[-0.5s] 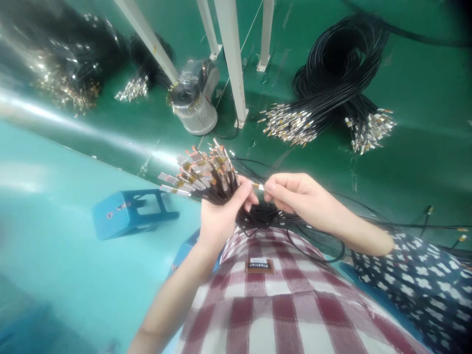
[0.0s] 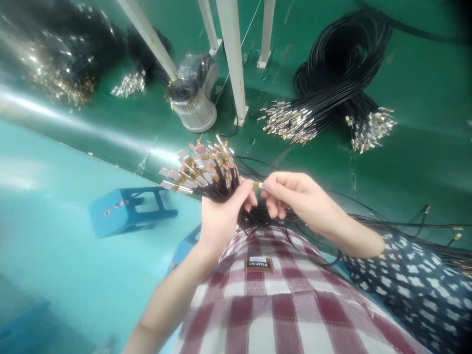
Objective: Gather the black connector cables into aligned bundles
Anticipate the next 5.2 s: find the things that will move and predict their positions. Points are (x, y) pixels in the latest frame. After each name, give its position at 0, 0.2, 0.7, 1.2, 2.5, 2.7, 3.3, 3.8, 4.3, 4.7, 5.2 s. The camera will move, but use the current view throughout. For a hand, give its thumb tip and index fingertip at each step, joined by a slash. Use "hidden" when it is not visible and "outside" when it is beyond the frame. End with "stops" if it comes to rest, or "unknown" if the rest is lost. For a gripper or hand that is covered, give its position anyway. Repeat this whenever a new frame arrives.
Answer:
bundle of black connector cables: (215, 180) (215, 181) (218, 178) (202, 180) (204, 175) (203, 177) (203, 181) (221, 205) (240, 222) (226, 219) (223, 204)
single black connector cable: (260, 185) (260, 185) (258, 183) (245, 170) (238, 179) (240, 183) (247, 186) (273, 208) (289, 224) (278, 220) (269, 205)
left hand: (252, 183)/(250, 195) (253, 184)/(251, 198) (255, 182)/(250, 195) (232, 175)/(236, 172) (235, 177)/(239, 170) (235, 177)/(238, 175) (242, 181)/(242, 182) (264, 204)/(262, 212) (281, 218)/(278, 240) (263, 214)/(263, 237) (263, 201)/(262, 222)
right hand: (262, 185)/(266, 202) (264, 187)/(267, 198) (260, 186)/(265, 200) (272, 189)/(267, 195) (264, 201)/(261, 212) (265, 200)/(263, 215) (269, 198)/(271, 212) (273, 212)/(286, 221) (292, 228)/(290, 244) (301, 227)/(297, 234) (280, 210)/(268, 212)

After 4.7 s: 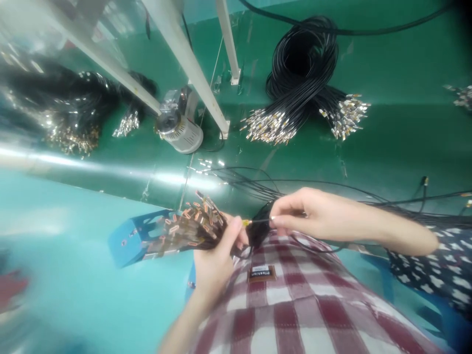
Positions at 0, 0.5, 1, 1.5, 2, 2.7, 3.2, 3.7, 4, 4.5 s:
bundle of black connector cables: (203, 229) (198, 217) (201, 215) (206, 220) (206, 222) (205, 220) (211, 231) (206, 230) (202, 230) (208, 219)
single black connector cable: (252, 221) (240, 210) (247, 210) (250, 214) (252, 215) (251, 213) (256, 218) stops
left hand: (237, 219)/(240, 239) (235, 207)/(236, 226) (239, 206)/(239, 225) (241, 211)/(243, 228) (242, 212)/(245, 228) (240, 210)/(243, 228) (250, 217)/(252, 233) (244, 216)/(245, 224) (245, 223)/(246, 212) (248, 216)/(249, 220)
right hand: (273, 224)/(273, 232) (248, 213)/(239, 216) (257, 203)/(252, 205) (255, 213)/(252, 219) (253, 218)/(258, 218) (258, 211)/(267, 217) (263, 214)/(268, 216) (275, 215)/(270, 214) (276, 214)/(270, 218) (273, 220)/(271, 225)

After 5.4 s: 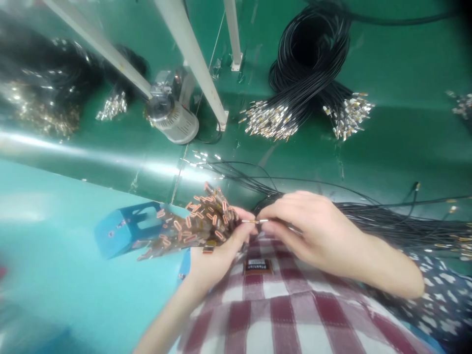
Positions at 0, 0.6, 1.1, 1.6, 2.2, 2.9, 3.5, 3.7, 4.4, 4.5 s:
bundle of black connector cables: (202, 225) (197, 221) (207, 216) (208, 217) (195, 199) (199, 200) (186, 192) (180, 197) (177, 212) (175, 211)
single black connector cable: (260, 221) (261, 219) (260, 213) (257, 214) (251, 199) (247, 205) (226, 187) (218, 206) (218, 178) (215, 179)
left hand: (248, 221)/(250, 221) (245, 217)/(242, 214) (249, 212)/(251, 229) (251, 215)/(251, 230) (235, 199)/(237, 195) (239, 202)/(240, 201) (219, 194)/(221, 181) (206, 196)/(210, 199) (183, 197)/(182, 214) (184, 197)/(184, 208)
right hand: (265, 226)/(263, 226) (268, 220)/(267, 230) (266, 214)/(265, 218) (258, 218)/(260, 232) (266, 207)/(261, 215) (257, 215)/(253, 216) (234, 200)/(238, 219) (224, 214)/(232, 228) (224, 182)/(230, 180) (216, 180)/(221, 180)

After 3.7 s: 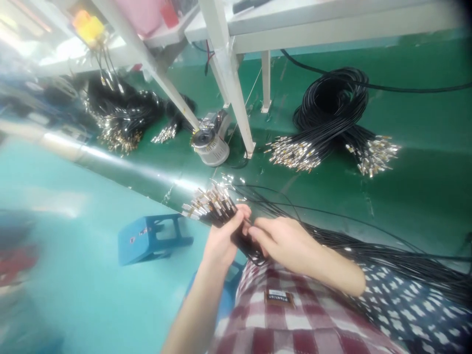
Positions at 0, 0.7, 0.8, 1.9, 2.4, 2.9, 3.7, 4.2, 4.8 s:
bundle of black connector cables: (221, 211) (209, 225) (207, 224) (209, 224) (203, 225) (208, 218) (215, 221) (209, 225) (207, 226)
single black connector cable: (249, 224) (243, 200) stops
single black connector cable: hidden hidden hidden hidden hidden (263, 214) (216, 200) (233, 218) (230, 219)
left hand: (242, 213)/(244, 217) (215, 213)/(213, 228) (216, 212)/(215, 222) (225, 217)/(227, 224) (218, 216)/(216, 232) (221, 208)/(222, 202) (239, 219)/(243, 212) (233, 220)/(232, 221) (230, 221)/(232, 221)
right hand: (254, 232)/(259, 247) (248, 203)/(253, 202) (240, 201)/(244, 202) (245, 233)/(252, 247) (252, 207)/(254, 210) (286, 233)/(289, 239) (255, 236)/(258, 248) (284, 262)/(299, 278) (266, 254)/(272, 263)

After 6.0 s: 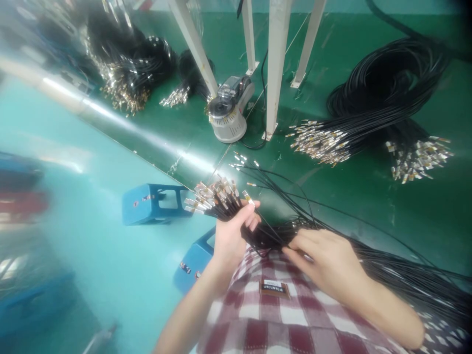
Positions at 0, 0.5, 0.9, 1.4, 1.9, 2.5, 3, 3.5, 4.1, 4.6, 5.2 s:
bundle of black connector cables: (225, 206) (223, 206) (229, 203) (231, 204) (231, 204) (225, 197) (223, 196) (217, 195) (227, 199) (225, 203) (224, 195)
single black connector cable: (251, 202) (254, 195) (267, 216) (272, 215) (270, 214) (260, 205) hidden hidden hidden hidden hidden
left hand: (256, 204)/(253, 205) (254, 202)/(255, 197) (261, 201)/(263, 205) (265, 205)/(263, 206) (267, 206)/(264, 209) (257, 197)/(253, 200) (244, 193)/(244, 201) (238, 190)/(239, 190) (256, 199)/(252, 200) (254, 201)/(252, 202) (248, 195)/(248, 201)
right hand: (289, 248)/(298, 259) (279, 224)/(282, 234) (282, 231)/(285, 231) (277, 218)/(276, 236) (271, 218)/(270, 233) (274, 224)/(272, 229) (266, 198)/(270, 212) (276, 197)/(281, 200) (308, 257)/(315, 258) (284, 244)/(290, 249) (260, 199)/(262, 210)

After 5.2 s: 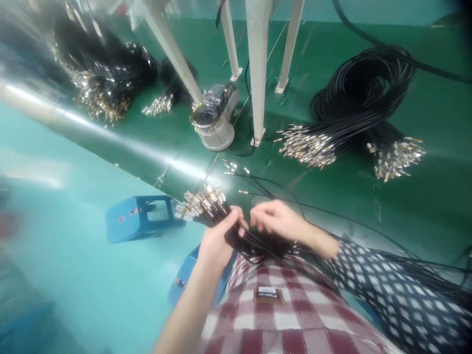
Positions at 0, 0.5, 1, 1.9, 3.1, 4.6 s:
bundle of black connector cables: (214, 213) (211, 213) (213, 213) (212, 217) (223, 229) (234, 221)
single black connector cable: (246, 193) hidden hidden (324, 208) (329, 257) (254, 203)
small bunch of black connector cables: (254, 180) (252, 185) (253, 188) (257, 197) (274, 253) hidden
left hand: (239, 212)/(240, 217) (234, 208)/(234, 209) (236, 208)/(241, 212) (236, 211)/(235, 203) (251, 228)/(253, 224) (269, 230)/(264, 226)
right hand: (252, 211)/(255, 222) (259, 196)/(260, 198) (255, 199)/(256, 201) (288, 224)/(286, 224) (294, 270)/(293, 267) (267, 212)/(266, 216)

